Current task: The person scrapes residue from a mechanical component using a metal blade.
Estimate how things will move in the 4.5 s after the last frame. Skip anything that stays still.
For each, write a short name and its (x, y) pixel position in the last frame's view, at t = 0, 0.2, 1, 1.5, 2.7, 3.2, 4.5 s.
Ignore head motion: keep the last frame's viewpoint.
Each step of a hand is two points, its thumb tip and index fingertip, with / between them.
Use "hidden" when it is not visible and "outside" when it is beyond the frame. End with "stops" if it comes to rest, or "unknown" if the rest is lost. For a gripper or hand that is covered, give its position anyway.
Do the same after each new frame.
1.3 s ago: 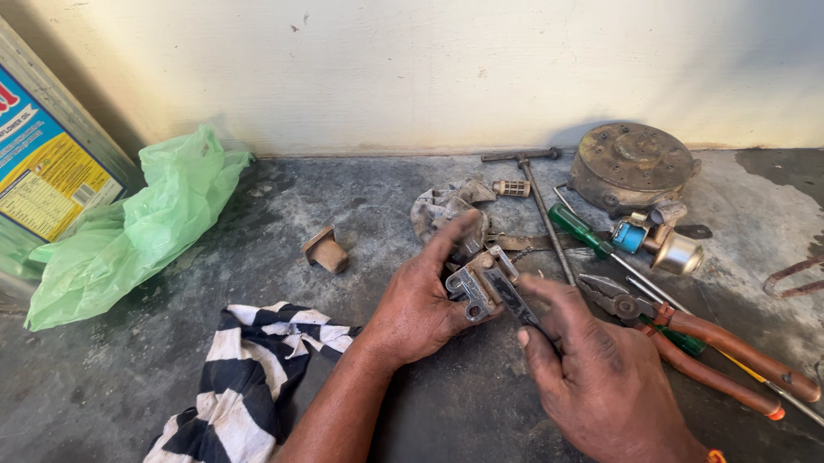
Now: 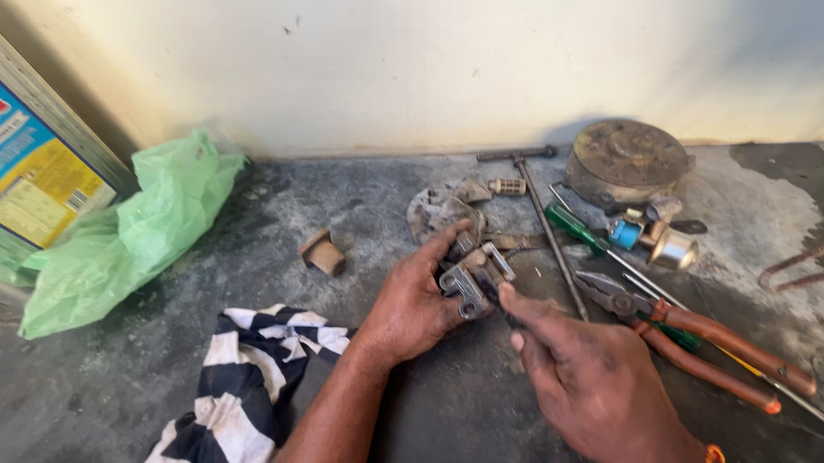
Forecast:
flat metal blade: (518, 320) (499, 289) hidden hidden (497, 297) (509, 315) (497, 305)
left hand: (492, 304)/(470, 221) (502, 306)/(473, 224) (486, 302)/(477, 220) (489, 308)/(481, 223) (502, 313)/(480, 231) stops
right hand: (511, 341)/(500, 283) (507, 313)/(501, 263) (511, 331)/(487, 272) (508, 335)/(490, 275) (502, 317)/(497, 264) (508, 322)/(496, 277) (498, 320)/(496, 266)

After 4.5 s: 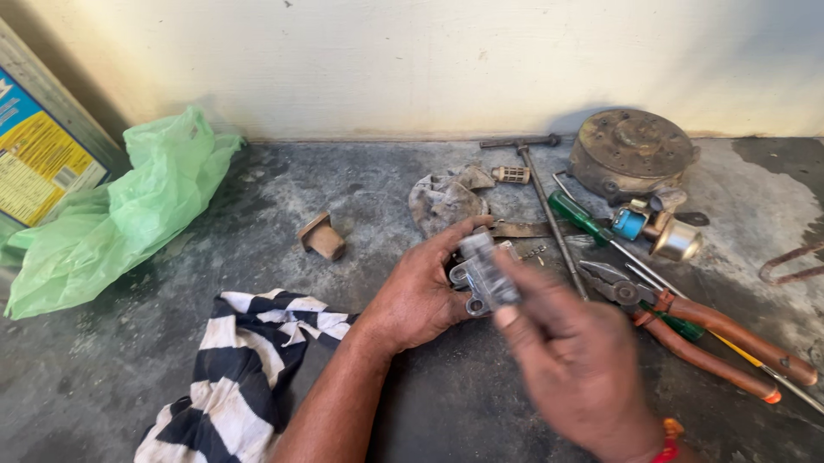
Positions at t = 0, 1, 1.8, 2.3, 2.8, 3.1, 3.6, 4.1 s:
flat metal blade: (502, 293) (519, 317) (582, 297) (605, 249) (601, 233) (552, 211) (531, 252) (556, 239)
left hand: (498, 303)/(486, 222) (497, 300)/(484, 215) (497, 301)/(474, 214) stops
right hand: (502, 309)/(502, 254) (512, 332)/(507, 266) (588, 292)/(599, 231) (600, 265)/(596, 251) (572, 266)/(574, 252) (532, 240)/(528, 229) (502, 263)/(497, 248) (514, 257)/(503, 249)

